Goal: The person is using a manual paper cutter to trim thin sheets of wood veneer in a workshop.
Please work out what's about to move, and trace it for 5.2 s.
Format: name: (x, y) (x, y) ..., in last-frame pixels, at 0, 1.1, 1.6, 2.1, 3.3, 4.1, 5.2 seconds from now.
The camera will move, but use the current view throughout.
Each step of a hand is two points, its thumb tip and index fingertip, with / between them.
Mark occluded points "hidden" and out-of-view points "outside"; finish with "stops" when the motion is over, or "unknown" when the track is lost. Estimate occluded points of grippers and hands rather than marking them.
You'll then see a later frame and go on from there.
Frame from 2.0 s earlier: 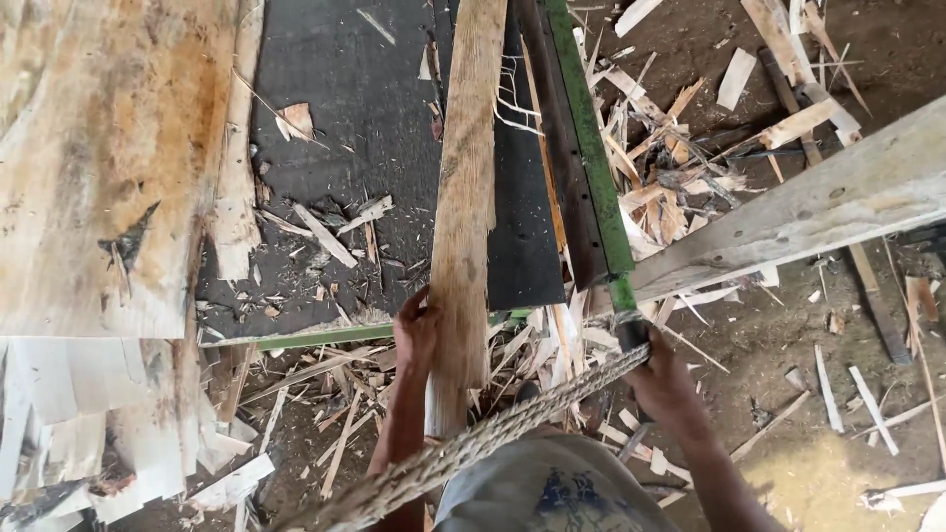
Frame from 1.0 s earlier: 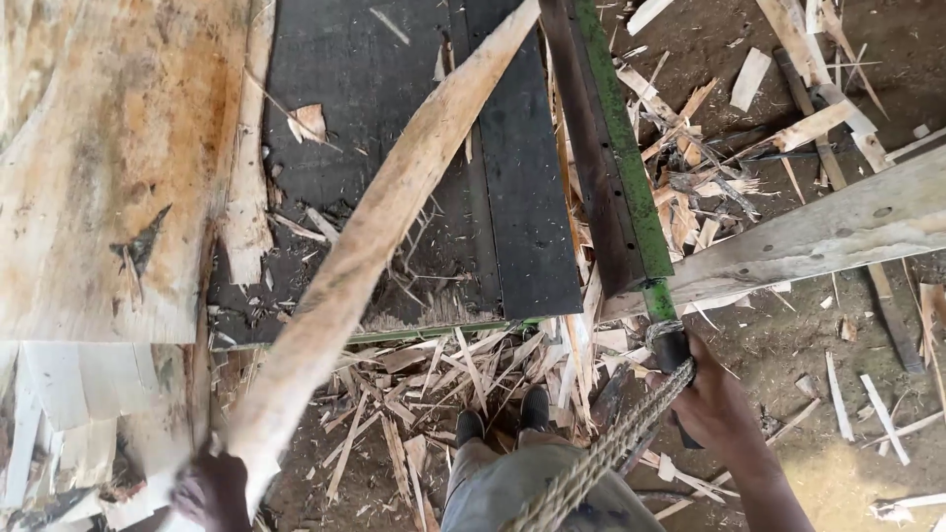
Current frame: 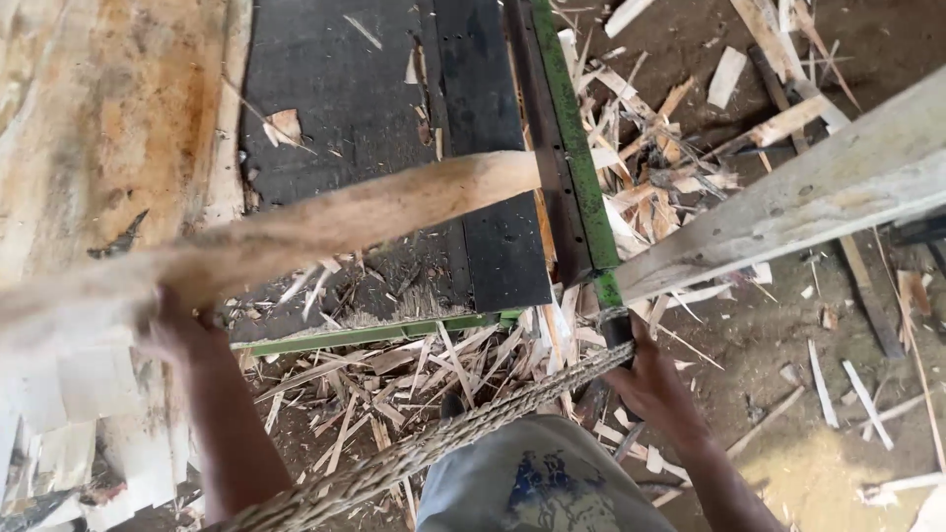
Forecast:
green cutter blade arm with black handle: (576, 155) (585, 151) (576, 135) (576, 135) (543, 143) (542, 144) (483, 152)
narrow veneer strip bundle: (236, 254) (166, 219) (341, 147) (491, 161) (502, 141) (505, 143) (485, 137)
left hand: (159, 288)/(149, 299) (106, 222)/(89, 217) (251, 79)/(242, 64) (486, 303)/(473, 281) (498, 272)/(491, 231) (649, 357)/(639, 348) (477, 252)/(470, 252)
right hand: (603, 365)/(616, 325) (618, 362)/(611, 334) (505, 370)/(512, 347) (511, 317)/(510, 310) (611, 392)/(627, 334) (591, 377)/(603, 368) (590, 384)/(598, 355)

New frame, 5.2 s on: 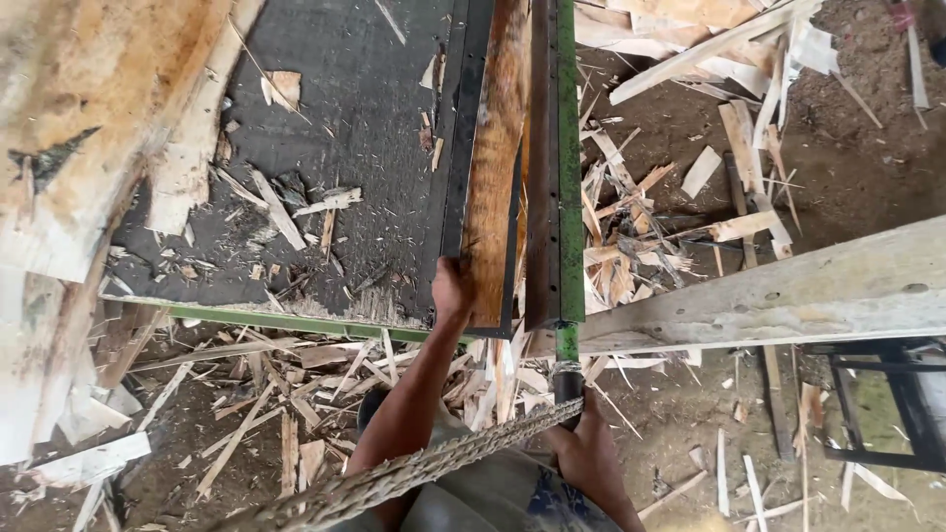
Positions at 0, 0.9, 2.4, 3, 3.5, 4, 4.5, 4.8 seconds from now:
green cutter blade arm with black handle: (560, 185) outside outside outside outside outside outside (735, 229)
narrow veneer strip bundle: (498, 155) (377, 264) (338, 282) (322, 296) (228, 364) (271, 253) (500, 208) (511, 201)
left hand: (463, 267)/(456, 265) (232, 434)/(241, 420) (222, 432)/(225, 420) (239, 399)/(245, 381) (152, 395)/(155, 351) (29, 329)/outside (470, 357)/(467, 332) (496, 352)/(478, 308)
right hand: (554, 429)/(566, 400) (398, 350)/(409, 331) (387, 244)/(406, 228) (403, 299)/(417, 286) (396, 304)/(393, 282) (414, 356)/(427, 360) (515, 324)/(527, 315) (639, 399)/(605, 378)

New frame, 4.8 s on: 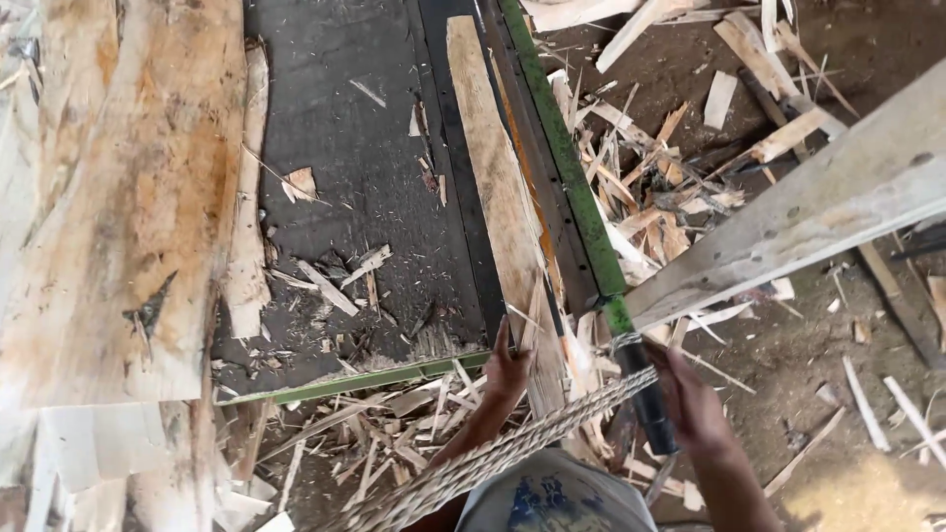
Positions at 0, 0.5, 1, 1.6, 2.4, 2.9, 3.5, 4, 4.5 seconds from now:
green cutter blade arm with black handle: (565, 170) (533, 173) (531, 189) (537, 199) (561, 196) (583, 182) (598, 202) stops
narrow veneer strip bundle: (504, 207) (500, 173) (503, 190) (510, 194) (510, 194) (512, 193) (521, 224) (525, 242) (515, 251)
left hand: (530, 348)/(501, 313) (518, 300)/(498, 270) (521, 290)/(501, 258) (603, 322)/(627, 312) (646, 348)/(637, 351) (542, 319)/(533, 335) (559, 382)/(554, 385) (547, 286)/(543, 287) (549, 294)/(545, 295)
right hand: (664, 350)/(632, 340) (605, 402)/(619, 348) (604, 402)/(616, 360) (608, 395)/(614, 373) (616, 387)/(621, 377) (632, 387)/(625, 377) (570, 347)/(576, 333) (553, 346)/(574, 323) (588, 343)/(589, 340)

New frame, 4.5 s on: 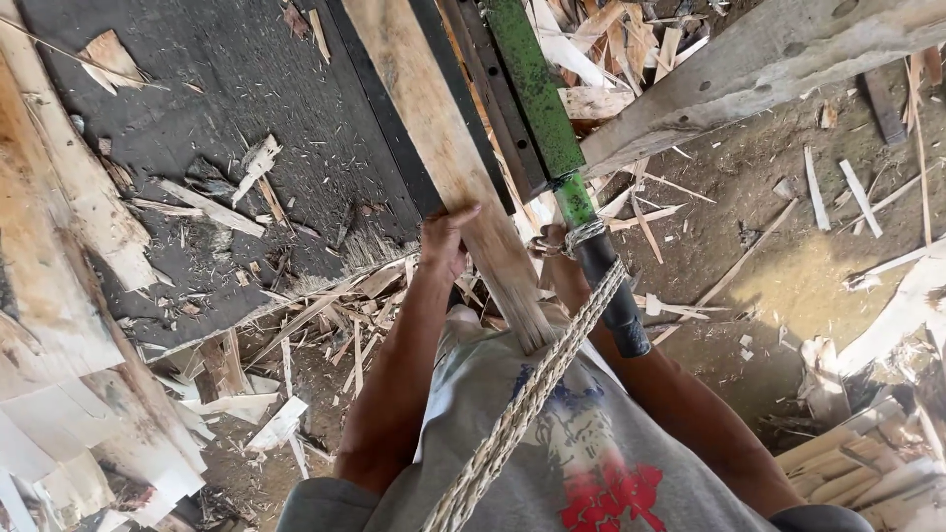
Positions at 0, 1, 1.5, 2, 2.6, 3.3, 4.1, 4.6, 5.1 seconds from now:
green cutter blade arm with black handle: (532, 89) (491, 58) (477, 94) (483, 94) outside stops
narrow veneer strip bundle: (440, 133) (180, 236) (199, 226) (212, 235) (256, 269) (169, 283) hidden hidden hidden
left hand: (482, 201)/(478, 198) (305, 181)/(308, 177) (324, 178)/(321, 180) (336, 181)/(338, 180) (381, 277)/(377, 266) (322, 340)/(325, 328) (214, 472)/(222, 453) (119, 461)/(127, 436) outside
right hand: (535, 246)/(537, 242) (577, 368)/(570, 280) (577, 332)/(581, 286) (558, 304)/(577, 267) (556, 318)/(552, 293) (473, 267)/(469, 234) (244, 489)/(246, 464) (330, 404)/(330, 390) (263, 443)/(270, 422)

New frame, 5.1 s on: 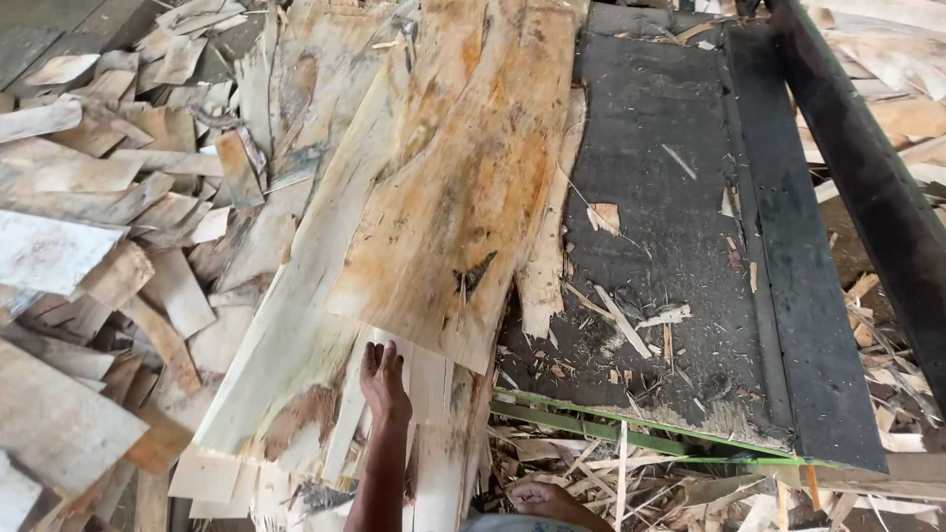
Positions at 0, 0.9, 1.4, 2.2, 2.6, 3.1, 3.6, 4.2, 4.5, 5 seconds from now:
wide orange-stained veneer sheet: (466, 185) (509, 177) (669, 245) (636, 254) stops
long white-ended veneer bundle: (429, 399) (429, 399) (429, 399) (465, 226) (462, 236) (512, 265) (582, 342) outside outside outside
left hand: (389, 343)/(372, 338) (458, 302)/(456, 302) (619, 414)/(588, 341) (453, 385)/(451, 364) (494, 415)/(469, 375) (503, 413)/(483, 375) (575, 441)/(555, 422) (762, 392)/(761, 385) (772, 372)/(831, 411) (802, 431)/(800, 419)
right hand: outside/(512, 522) (538, 444)/(559, 406) (568, 407)/(571, 404) (510, 412)/(498, 404) (496, 379)/(498, 358) (547, 411)/(580, 374) (638, 472)/(623, 431) (857, 467)/(853, 415) (834, 442)/(823, 401) outside/(916, 503)

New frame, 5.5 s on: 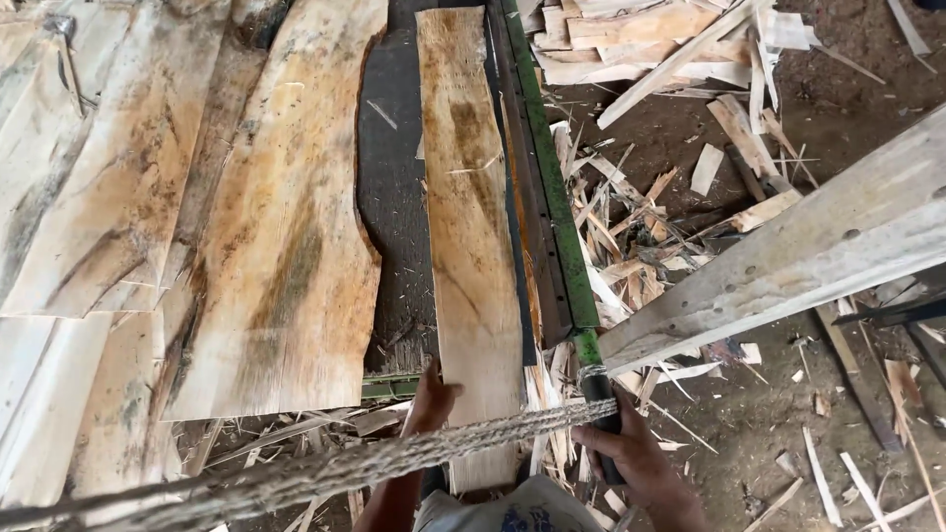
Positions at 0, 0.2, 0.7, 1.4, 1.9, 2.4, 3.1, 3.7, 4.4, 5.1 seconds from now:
green cutter blade arm with black handle: (554, 199) (546, 204) (537, 209) (540, 208) (539, 227) (532, 219) (538, 211) stops
long white-ended veneer bundle: (473, 236) (468, 244) (473, 240) (474, 226) (480, 219) (434, 231) (437, 226) (436, 242) (431, 244) (446, 247)
left hand: (464, 387)/(451, 365) (464, 404)/(452, 364) (470, 385)/(448, 354) (464, 346)/(460, 324) (469, 318)/(462, 301) (416, 358)/(398, 323) (435, 330)/(432, 307) (443, 373)/(418, 341) (440, 397)/(418, 354) (449, 415)/(423, 379)

